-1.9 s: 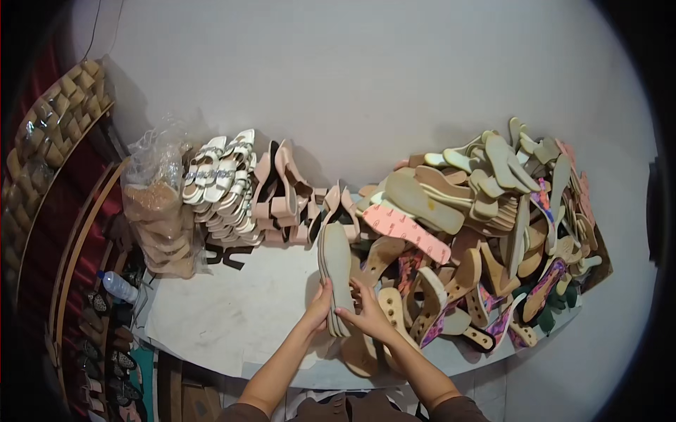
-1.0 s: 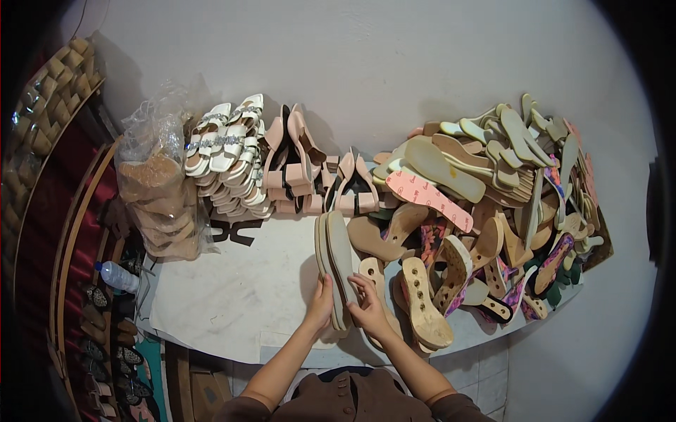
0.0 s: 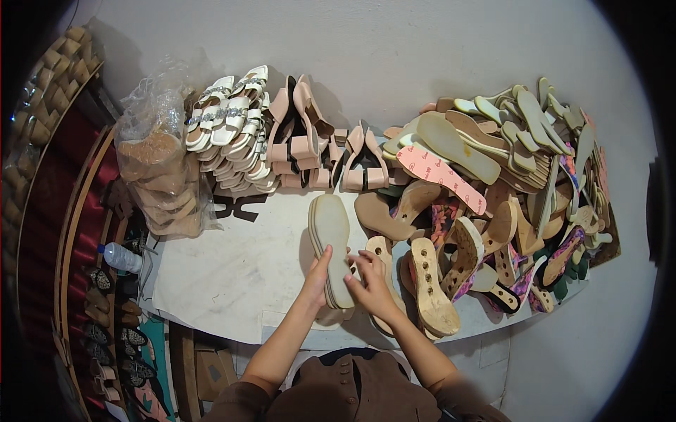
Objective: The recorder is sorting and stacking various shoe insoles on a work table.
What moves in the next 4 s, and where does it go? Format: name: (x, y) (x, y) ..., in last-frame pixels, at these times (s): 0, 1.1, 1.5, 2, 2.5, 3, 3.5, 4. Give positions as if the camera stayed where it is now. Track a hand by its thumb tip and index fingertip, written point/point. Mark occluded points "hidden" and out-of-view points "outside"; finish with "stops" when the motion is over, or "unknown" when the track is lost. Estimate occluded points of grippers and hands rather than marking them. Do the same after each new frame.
stack of beige insoles: (332, 250) (358, 246) (355, 215) (363, 210) (362, 217) (359, 219) (348, 203) (376, 173)
tan insole with pink printed back: (440, 177) (440, 177) (439, 176) (428, 160) (372, 211) (367, 215) (355, 201) (382, 171)
left hand: (327, 245)/(344, 248) (359, 281)/(350, 248) (358, 230)/(369, 219) (363, 217)/(374, 214) (355, 217)/(374, 215) (357, 218)/(366, 214) (351, 204)/(353, 201) (375, 164)/(385, 170)
right hand: (350, 277)/(352, 255) (352, 242)/(380, 198) (449, 196)/(447, 175) (457, 200)/(466, 171) (387, 232)/(393, 207) (379, 237)/(383, 213) (356, 251)/(379, 216) (467, 166)/(479, 144)

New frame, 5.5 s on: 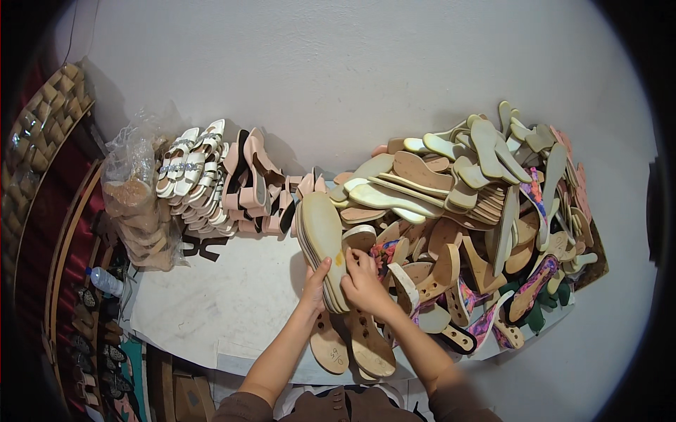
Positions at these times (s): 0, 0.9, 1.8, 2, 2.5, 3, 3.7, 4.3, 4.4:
stack of beige insoles: (322, 251) (334, 234) (351, 259) (358, 254) (374, 243) (332, 254) (275, 284) (270, 288) (269, 291)
beige insole with yellow stain: (326, 247) (345, 220) (354, 259) (361, 254) (377, 243) (335, 254) (280, 282) hidden hidden
pale grey insole: hidden hidden hidden hidden hidden (417, 225) (336, 258) (274, 280) (276, 285)
grey insole with tan edge: hidden hidden hidden hidden hidden (435, 183) (327, 208) (228, 236) (228, 236)
left hand: (327, 258)/(328, 250) (351, 259)/(328, 237) (344, 279)/(358, 272) (345, 267)/(367, 266) (366, 250)/(382, 246) (322, 267)/(343, 259) (274, 285)/(286, 285) (258, 288)/(281, 287) (256, 292)/(283, 292)
right hand: (346, 276)/(348, 250) (321, 226)/(358, 187) (362, 239)/(352, 234) (371, 234)/(387, 221) (466, 184)/(469, 169) (403, 273)/(399, 256) (397, 245)/(400, 229) (292, 316)/(282, 310) (282, 332)/(271, 326)

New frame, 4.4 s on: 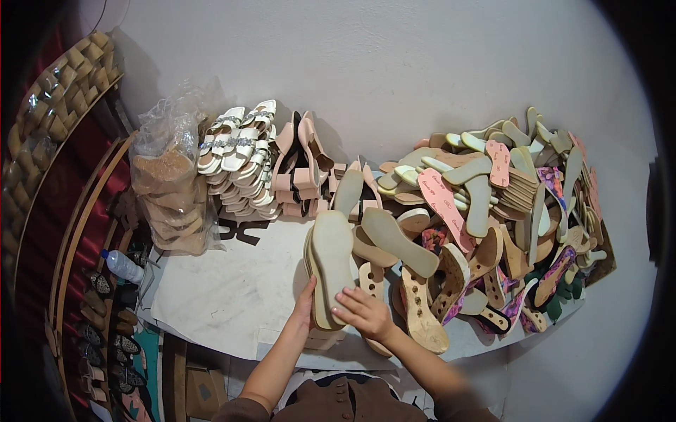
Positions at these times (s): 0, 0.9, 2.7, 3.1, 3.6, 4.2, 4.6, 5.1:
stack of beige insoles: (327, 272) (338, 276) (355, 269) (336, 272) (330, 285) (326, 274) (327, 277) (326, 280)
pale grey insole: (335, 266) (348, 277) hidden (340, 276) hidden hidden hidden hidden
left hand: (311, 274)/(333, 276) (341, 288)/(337, 275) (348, 305)/(333, 268) (338, 301)/(324, 270) (323, 307)/(317, 269) (303, 268)/(312, 251) (305, 270)/(319, 257) (305, 268)/(319, 260)
right hand: (347, 312)/(337, 306) (357, 275)/(358, 261) (335, 293)/(387, 249) (355, 279)/(381, 244) (324, 305)/(341, 269) (348, 277)/(340, 253) (350, 283)/(344, 253) (343, 289)/(337, 262)

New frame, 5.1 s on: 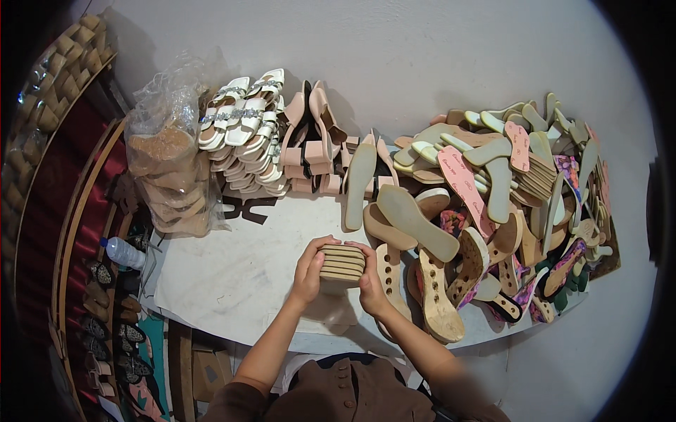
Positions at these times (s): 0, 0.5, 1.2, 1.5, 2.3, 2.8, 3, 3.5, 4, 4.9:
stack of beige insoles: (342, 265) (335, 263) (342, 276) (343, 275) (337, 275) (334, 278) (335, 278) (333, 285) (329, 278) (331, 279)
pale grey insole: hidden hidden (355, 276) (355, 274) (338, 275) (334, 278) (335, 276) (333, 285) hidden hidden
grey-beige square-toed insole: (417, 223) (417, 223) (417, 223) (417, 223) (417, 223) (417, 223) (415, 219) (358, 239) (328, 274) (329, 276)
left hand: (320, 253)/(334, 243) (321, 242)/(329, 239) (313, 253)/(329, 243) (317, 259)/(328, 248) (334, 272)/(321, 261) (331, 276)/(311, 258) (331, 268)/(314, 250) (318, 259)/(312, 248) (319, 272)/(310, 255) (309, 261)/(316, 256)
right hand: (363, 276)/(354, 244) (343, 277)/(352, 241) (360, 254)/(343, 250) (362, 250)/(343, 248) (339, 252)/(342, 250) (377, 251)/(379, 231) (423, 225)/(424, 208) (372, 254)/(378, 236) (335, 286)/(345, 269) (354, 259)/(354, 253)

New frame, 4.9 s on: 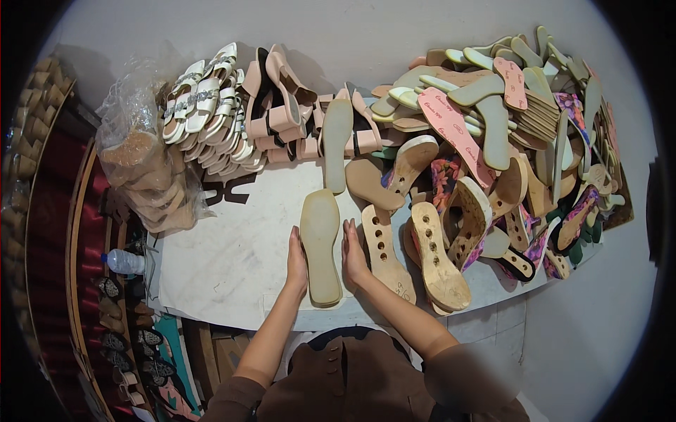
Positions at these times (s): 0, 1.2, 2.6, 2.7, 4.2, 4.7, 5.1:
grey insole with tan edge: (336, 145) (336, 145) (321, 245) stops
light grey insole with yellowish rim: (493, 131) (493, 131) (493, 131) (493, 131) (498, 125) (465, 185) (432, 211)
left hand: (296, 235)/(305, 227) (290, 213)/(296, 207) (305, 247)/(299, 232) (304, 247)/(299, 232) (476, 161)/(468, 149) (452, 210)/(439, 187) (421, 252)/(414, 227)
right hand: (342, 226)/(343, 218) (329, 200)/(346, 186) (326, 269)/(338, 256) (326, 269)/(339, 254) (499, 161)/(496, 135) (479, 251)/(471, 230) (437, 239)/(449, 202)

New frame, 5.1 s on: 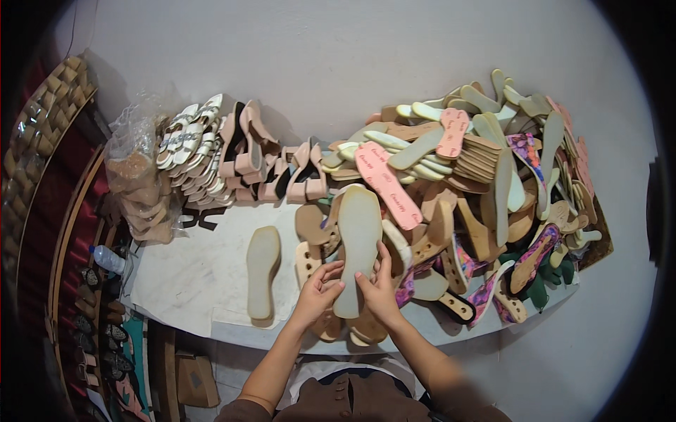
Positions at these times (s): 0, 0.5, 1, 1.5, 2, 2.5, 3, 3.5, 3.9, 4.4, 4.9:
stack of beige insoles: (263, 273) (263, 273) (275, 275) (208, 278) (146, 276) (152, 274) (156, 275) (155, 271) (157, 272) (149, 271) (142, 270)
grey insole with tan edge: (262, 271) (262, 271) (274, 273) (206, 277) (146, 275) (152, 272) (155, 274) (155, 270) (157, 271) (149, 270) (141, 269)
light grey insole with yellowish rim: (357, 250) (300, 268) (299, 282) stops
left hand: (341, 283)/(339, 263) (254, 281)/(252, 273) (267, 278)/(263, 273) (201, 284)/(199, 277) (142, 282)/(147, 274) (149, 280)/(155, 274) (153, 281)/(158, 275) (152, 276)/(158, 269) (149, 273)/(154, 266) (150, 264)/(148, 252) (256, 292)/(264, 283)
right hand: (357, 274)/(373, 243) (283, 305)/(288, 282) (276, 281)/(287, 272) (209, 286)/(220, 278) (148, 283)/(159, 276) (152, 281)/(164, 273) (155, 282)/(167, 275) (155, 277)/(168, 269) (158, 273)/(175, 267) (170, 273)/(182, 266) (267, 290)/(269, 278)

